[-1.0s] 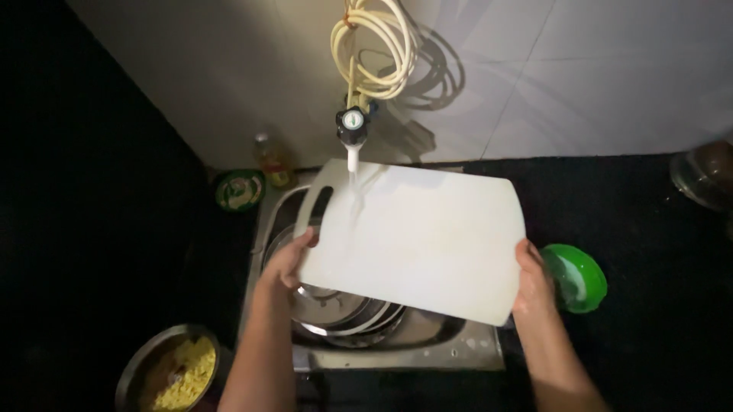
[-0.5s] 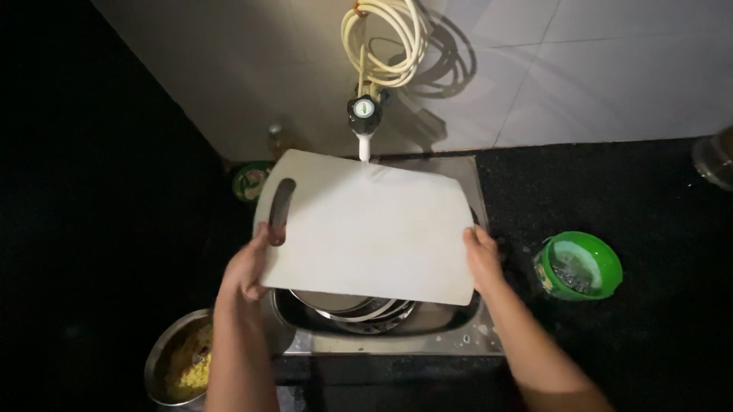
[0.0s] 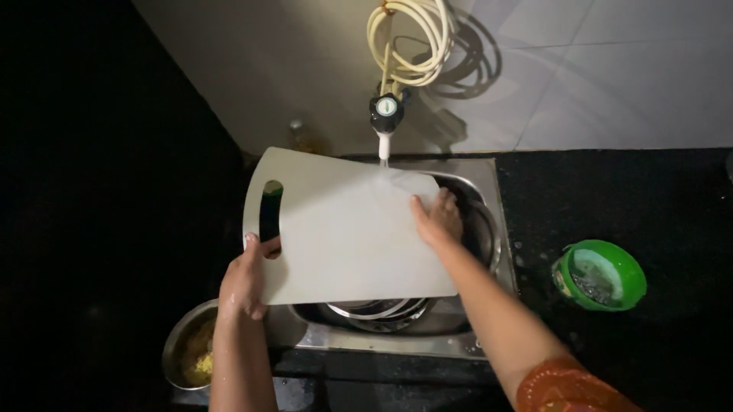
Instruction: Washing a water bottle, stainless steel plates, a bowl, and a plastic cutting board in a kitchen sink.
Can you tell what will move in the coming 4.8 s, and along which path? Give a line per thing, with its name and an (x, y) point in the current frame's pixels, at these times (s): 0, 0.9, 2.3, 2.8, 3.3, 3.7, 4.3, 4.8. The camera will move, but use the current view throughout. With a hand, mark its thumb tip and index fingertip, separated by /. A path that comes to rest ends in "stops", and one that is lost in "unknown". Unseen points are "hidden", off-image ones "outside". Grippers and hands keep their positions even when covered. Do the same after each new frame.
white plastic cutting board: (349, 232) (335, 240) (322, 250) (346, 273) (360, 256) (349, 260) (342, 253) (371, 259)
left hand: (251, 232)/(285, 243) (244, 269)/(278, 265) (222, 300)/(261, 286) (254, 303)/(290, 300) (259, 299)/(293, 292) (259, 302)/(295, 291) (254, 294)/(290, 283) (273, 301)/(304, 294)
right hand: (413, 198)/(447, 189) (389, 180)/(406, 161) (413, 183)/(415, 189) (368, 171)/(360, 167) (393, 128)/(366, 94) (371, 115)/(392, 91) (445, 253)/(440, 259) (494, 246)/(481, 244)

